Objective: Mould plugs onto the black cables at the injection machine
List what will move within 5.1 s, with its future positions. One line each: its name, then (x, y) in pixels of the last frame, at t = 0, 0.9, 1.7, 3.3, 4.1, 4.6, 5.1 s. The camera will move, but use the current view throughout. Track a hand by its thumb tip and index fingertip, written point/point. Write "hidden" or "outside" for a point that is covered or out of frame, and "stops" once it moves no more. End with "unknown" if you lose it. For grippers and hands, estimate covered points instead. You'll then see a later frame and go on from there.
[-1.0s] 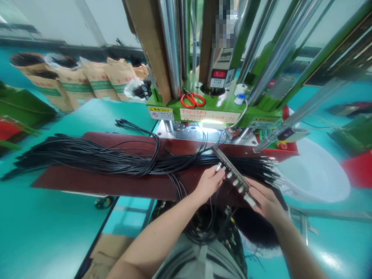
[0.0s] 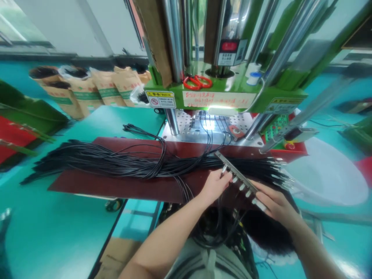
metal plug-holder bar: (235, 172) (238, 174) (251, 169) (226, 150) (226, 150) (226, 150) hidden
bunch of black cables with metal tips: (229, 200) (233, 198) (240, 191) (226, 165) stops
bunch of black cables with moulded plugs: (213, 136) (213, 136) (213, 136) (213, 136) (218, 136) (216, 132) (231, 145)
left hand: (232, 172)/(228, 180) (228, 168)/(223, 181) (229, 175)/(228, 173) (203, 152)/(204, 151) (216, 127)/(219, 128) (217, 124)/(223, 125) (232, 129)/(244, 135)
right hand: (255, 192)/(245, 181) (258, 191)/(247, 181) (271, 187)/(262, 178) (233, 138)/(230, 133) (238, 119)/(238, 120) unknown

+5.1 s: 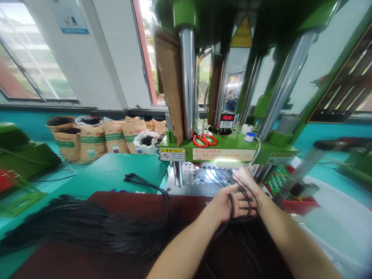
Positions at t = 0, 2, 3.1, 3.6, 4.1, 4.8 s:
metal plug-holder bar: hidden (229, 204) (226, 178) hidden hidden hidden
bunch of black cables with metal tips: (247, 246) (240, 232) (246, 215) (229, 190) (225, 194) (223, 191)
bunch of black cables with moulded plugs: (239, 201) (151, 182) stops
left hand: (238, 185)/(250, 192) (141, 171)/(143, 175) (261, 228)/(261, 224) (231, 178)/(232, 180) (222, 175)/(223, 178) (206, 175)/(206, 169)
right hand: (236, 161)/(233, 165) (250, 197)/(249, 194) (249, 180)/(240, 179) unknown

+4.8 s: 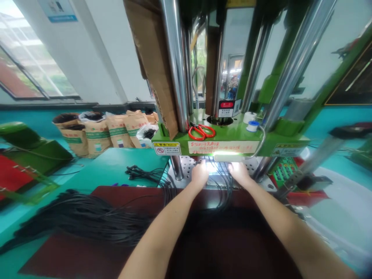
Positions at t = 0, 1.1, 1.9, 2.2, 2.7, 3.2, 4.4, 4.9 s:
bunch of black cables with metal tips: (224, 184) (224, 189) (224, 189) (224, 188) (224, 187) (224, 185) hidden (227, 194)
left hand: (206, 168)/(206, 162) (215, 164)/(214, 162) (214, 162)/(215, 163) (213, 161)/(215, 160) (218, 165)/(217, 158) (215, 165)/(213, 155) outside unknown
right hand: (230, 164)/(230, 166) (223, 163)/(222, 163) (218, 163)/(219, 164) (218, 161)/(218, 162) (219, 164)/(218, 162) (223, 162)/(222, 161) unknown

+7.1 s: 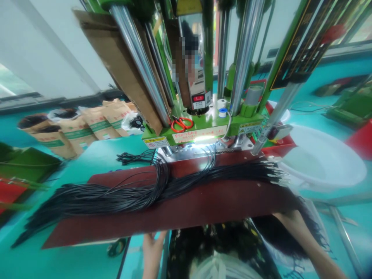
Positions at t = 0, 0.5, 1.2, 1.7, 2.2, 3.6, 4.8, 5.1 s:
bunch of black cables with metal tips: hidden hidden (243, 169) (245, 176) (251, 219) (266, 212) (264, 223) (258, 219)
left hand: (166, 224)/(156, 217) (200, 250)/(200, 229) (235, 170)/(234, 170) (242, 190)/(240, 190) (233, 234)/(231, 233) (242, 171)/(241, 172) (280, 221)/(274, 225) (271, 205)/(268, 211)
right hand: (271, 205)/(273, 204) (276, 209)/(274, 204) (278, 209)/(270, 200) (313, 204)/(304, 191) (289, 187)/(275, 185) (282, 193)/(272, 193) (271, 179)/(255, 174) (263, 181)/(247, 178)

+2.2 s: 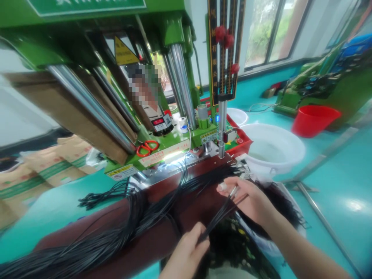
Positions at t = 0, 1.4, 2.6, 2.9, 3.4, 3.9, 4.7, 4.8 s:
metal plug-holder bar: hidden hidden hidden hidden hidden (198, 164) (215, 171) (215, 171)
bunch of black cables with metal tips: (218, 217) (230, 206) (227, 217) (224, 215) (221, 219) (200, 214) (214, 211) (214, 212)
left hand: (209, 239)/(208, 239) (212, 175)/(211, 176) (238, 210)/(238, 215) (231, 198)/(232, 205) (226, 192)/(227, 198) (201, 191)/(201, 196) (224, 190)/(219, 194) (223, 191)/(218, 195)
right hand: (236, 178)/(227, 180) (238, 185)/(232, 187) (224, 176)/(214, 176) (220, 179)/(212, 181) (202, 187)/(197, 192) (206, 163)/(202, 163) (224, 183)/(222, 188) (223, 185)/(220, 185)

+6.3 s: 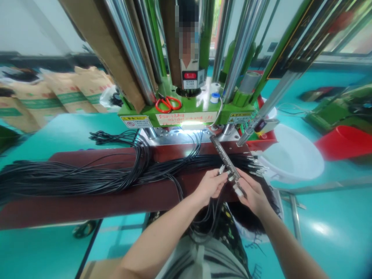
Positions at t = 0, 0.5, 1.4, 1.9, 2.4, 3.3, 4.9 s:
metal plug-holder bar: (226, 158) (224, 161) (223, 161) (221, 164) (222, 164) (218, 167) (220, 150)
bunch of black cables with metal tips: (216, 197) (215, 198) (212, 194) (211, 195) (211, 195) (209, 197) (217, 174)
left hand: (231, 172)/(224, 180) (226, 170)/(222, 178) (218, 164)/(215, 172) (215, 165)/(211, 170) (214, 165)/(212, 173) (210, 164)/(210, 176) (193, 180)/(198, 184)
right hand: (237, 176)/(234, 169) (234, 180)/(231, 169) (235, 179)/(230, 170) (233, 181)/(228, 171) (236, 179)/(230, 172) (235, 182)/(228, 173) (233, 153)/(229, 148)

